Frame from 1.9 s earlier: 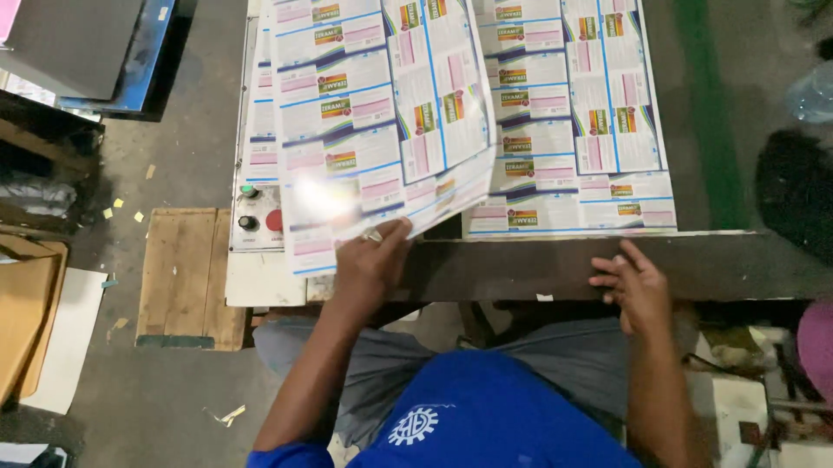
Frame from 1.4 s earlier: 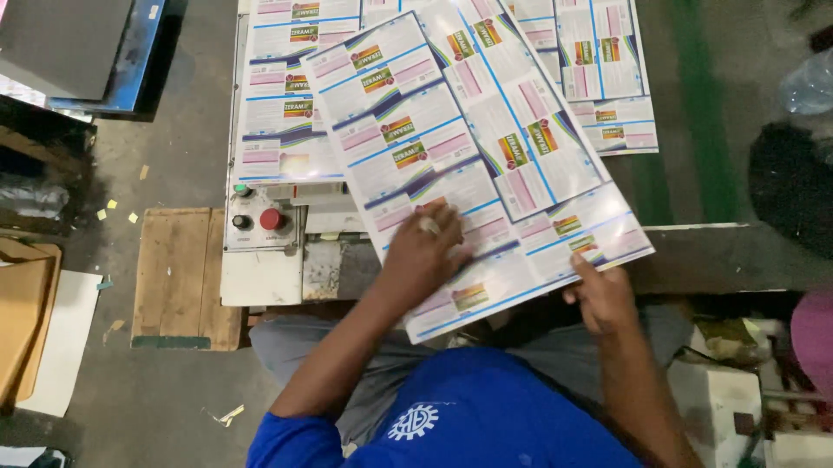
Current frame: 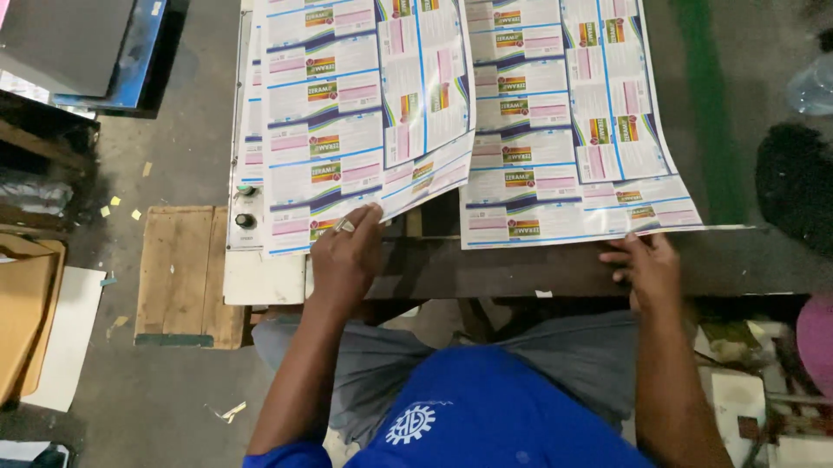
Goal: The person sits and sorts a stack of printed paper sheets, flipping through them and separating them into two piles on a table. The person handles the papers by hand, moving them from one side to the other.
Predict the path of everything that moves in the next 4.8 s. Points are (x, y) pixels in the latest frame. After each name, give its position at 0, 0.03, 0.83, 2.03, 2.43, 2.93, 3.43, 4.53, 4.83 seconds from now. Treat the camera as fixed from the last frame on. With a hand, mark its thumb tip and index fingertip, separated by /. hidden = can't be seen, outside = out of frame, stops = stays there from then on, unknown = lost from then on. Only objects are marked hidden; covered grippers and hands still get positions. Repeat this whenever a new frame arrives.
printed label sheet: (368, 104) (372, 108) (518, 163) (582, 94) (582, 94) (582, 94) (582, 94) hidden hidden
printed label sheet: hidden hidden (328, 72) (374, 115) (437, 156) (541, 170) (594, 177) (577, 26) (577, 26)
printed label sheet: hidden hidden hidden hidden (276, 69) (276, 69) (347, 82) (392, 125) (449, 143)
left hand: (379, 227)/(379, 210) (383, 230)/(382, 212) (386, 182)/(367, 151) (381, 234)/(383, 216) (497, 283)/(497, 259) (391, 183)/(364, 146) (352, 183)/(355, 175) (443, 246)/(449, 227) (473, 263)/(472, 233)
right hand: (628, 238)/(630, 225) (628, 240)/(631, 226) (628, 273)/(622, 265) (630, 251)/(633, 236) (527, 275)/(521, 262) (642, 276)/(640, 268) (675, 307)/(671, 301) (546, 242)/(542, 222) (552, 242)/(549, 232)

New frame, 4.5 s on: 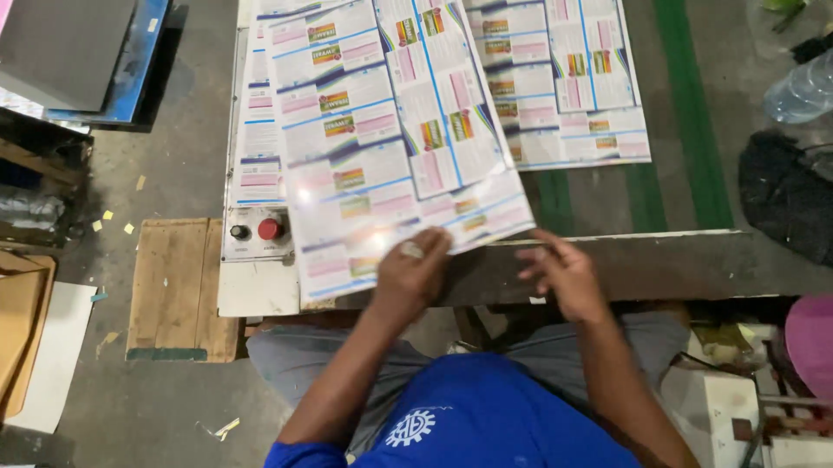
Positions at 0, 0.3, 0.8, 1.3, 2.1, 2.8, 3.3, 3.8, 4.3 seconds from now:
printed label sheet: (393, 137) (447, 154) (565, 184) (560, 150) (559, 50) (559, 50) hidden hidden hidden
printed label sheet: (260, 104) (260, 104) (260, 104) (353, 118) (423, 159) (570, 180) (559, 152) (525, 69) (525, 69)
printed label sheet: hidden hidden hidden hidden (266, 89) (266, 89) (341, 103) (328, 129) (440, 173)
left hand: (441, 255)/(447, 236) (471, 272)/(470, 242) (374, 224)/(362, 190) (372, 228)/(374, 216) (502, 291)/(499, 262) (398, 211)/(367, 172) (362, 219)/(363, 209) (390, 257)/(387, 239) (477, 248)/(469, 222)
right hand: (543, 251)/(538, 231) (549, 252)/(546, 241) (656, 289)/(654, 280) (631, 247)/(627, 243) (522, 267)/(515, 257) (672, 289)/(671, 281) (635, 255)/(631, 248) (591, 220)/(595, 204) (603, 223)/(590, 213)

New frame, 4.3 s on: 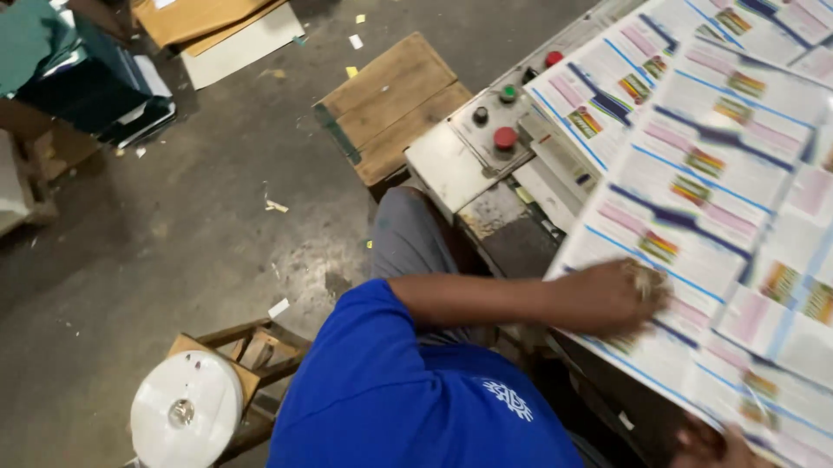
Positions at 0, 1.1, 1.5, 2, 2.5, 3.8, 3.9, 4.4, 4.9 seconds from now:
printed label sheet: (742, 260) outside outside outside outside hidden hidden hidden hidden
printed label sheet: (625, 72) (702, 101) (738, 165) (728, 294) (774, 363) outside outside hidden hidden
printed label sheet: hidden hidden (642, 38) (642, 38) (728, 113) (800, 293) (805, 324) outside outside
printed label sheet: hidden hidden hidden hidden hidden (704, 85) (704, 85) (715, 123) (739, 159)
left hand: (647, 328)/(667, 304) (590, 168)/(603, 164) (608, 274)/(632, 270) (616, 230)/(639, 203) (601, 182)/(613, 177) (630, 226)/(653, 198) (630, 212)/(654, 162) (596, 178)/(613, 169) (592, 223)/(615, 214)
right hand: (722, 411)/(718, 392) (732, 432)/(731, 422) (676, 392)/(677, 372) (691, 449)/(693, 439) outside (705, 450)/(708, 438) outside outside (743, 445)/(743, 435)

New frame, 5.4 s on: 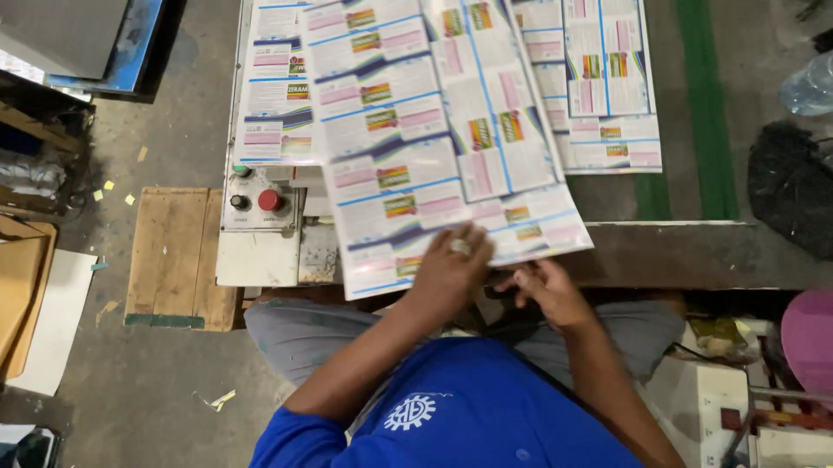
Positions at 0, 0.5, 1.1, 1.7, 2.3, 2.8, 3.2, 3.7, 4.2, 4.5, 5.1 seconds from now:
printed label sheet: (436, 133) (562, 153) (574, 172) (572, 87) (572, 87) (572, 87) hidden hidden hidden hidden hidden
printed label sheet: (280, 65) (280, 65) (365, 88) (383, 109) (516, 152) (596, 171) (566, 156) (561, 91) stops
printed label sheet: hidden hidden hidden hidden (328, 52) (359, 67) (364, 95) (393, 133) (468, 187) (548, 202) (573, 197)
printed label sheet: hidden hidden hidden hidden hidden hidden hidden (305, 46) (305, 46) (305, 46) (339, 73)
left hand: (486, 267)/(492, 241) (391, 183)/(365, 143) (360, 199)/(361, 187) (404, 235)/(404, 218) (397, 182)/(391, 160) (347, 182)/(356, 158) (355, 208)/(358, 193) (428, 258)/(432, 238) (449, 259)/(449, 230) (381, 196)/(377, 174) (363, 165)/(357, 133)
right hand: (523, 268)/(515, 249) (635, 268)/(636, 254) (623, 298)/(618, 293) (601, 251)/(607, 234) (612, 258)/(603, 255) (668, 302)/(663, 295) (638, 273)/(631, 267) (578, 264)/(573, 246) (576, 261)/(572, 252) (629, 293)/(629, 282) (632, 307)/(629, 300)

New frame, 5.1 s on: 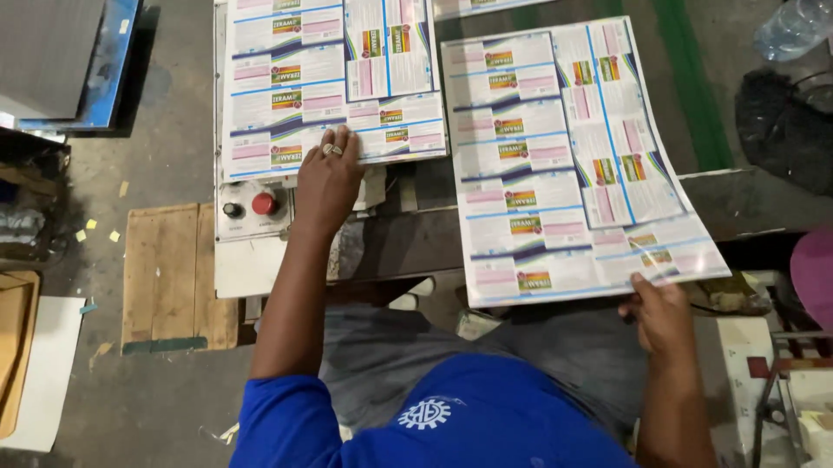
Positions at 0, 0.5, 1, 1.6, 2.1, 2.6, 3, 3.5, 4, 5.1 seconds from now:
printed label sheet: (573, 162) (554, 72) outside outside outside hidden hidden hidden hidden hidden
printed label sheet: (333, 62) (330, 53) (476, 143) (593, 152) (579, 122) (548, 35) (548, 35) (548, 35) hidden hidden
printed label sheet: hidden hidden (396, 9) (396, 9) (396, 9) (374, 73) (423, 155) (562, 133) (542, 127) (513, 6)
printed label sheet: hidden hidden hidden hidden hidden hidden (191, 98) (191, 98) (340, 60) (494, 141)
left hand: (359, 163)/(350, 132) (339, 159)/(343, 148) (505, 273)/(509, 248) (382, 167)/(349, 129) (351, 149)/(346, 123) (391, 204)/(398, 181) (494, 251)/(486, 221) (372, 148)/(337, 110) (356, 174)/(355, 168) (411, 167)/(405, 144)
right hand: (638, 275)/(633, 269) (610, 169)/(602, 160) (522, 245)/(519, 228) (655, 258)/(654, 246) (631, 216)/(632, 204) (592, 211)/(594, 192) (560, 225)/(555, 206) (684, 235)/(674, 224) (627, 243)/(625, 234) (631, 244)/(629, 230)

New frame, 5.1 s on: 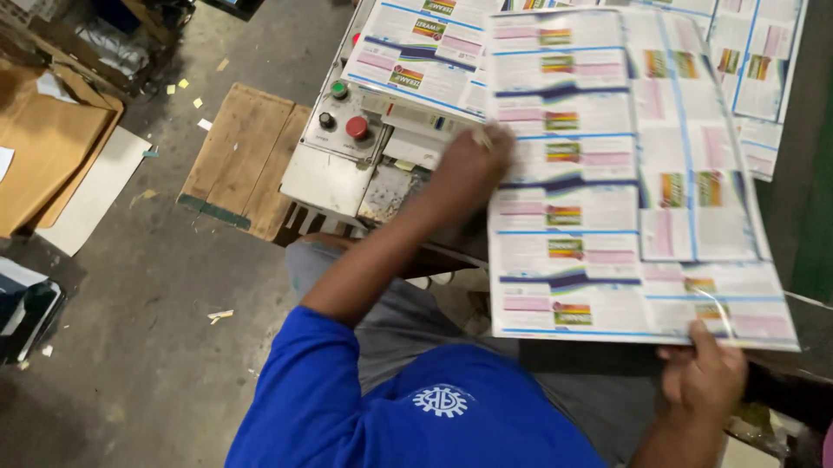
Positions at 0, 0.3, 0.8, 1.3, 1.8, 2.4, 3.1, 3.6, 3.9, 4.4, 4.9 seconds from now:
printed label sheet: (631, 175) (691, 204) (724, 179) outside outside outside hidden hidden hidden hidden hidden
printed label sheet: (436, 32) (436, 32) (546, 50) (609, 66) (710, 161) (740, 206) (812, 114) (812, 114) (812, 114) hidden hidden
printed label sheet: hidden hidden hidden hidden (443, 7) (479, 31) (516, 78) (572, 143) (622, 195) (684, 214) (682, 150)
printed label sheet: hidden hidden hidden hidden hidden hidden hidden (424, 12) (424, 12) (476, 35) (493, 61)
left hand: (504, 162)/(507, 137) (474, 144)/(469, 99) (448, 164)/(454, 153) (471, 210)/(481, 193) (541, 231)/(542, 202) (443, 128)/(456, 110) (462, 205)/(473, 182) (550, 261)/(558, 221) (491, 148)/(469, 92) (449, 124)/(453, 114) (454, 173)/(459, 161)
right hand: (696, 324)/(699, 310) (723, 368)/(726, 360) (691, 330)/(695, 320) (685, 285)/(697, 271) (651, 295)/(656, 280) (711, 354)/(714, 345) (698, 298)/(717, 283) (627, 290)/(621, 280) (699, 334)/(702, 325) (726, 368)/(730, 360) (707, 281)/(707, 273)

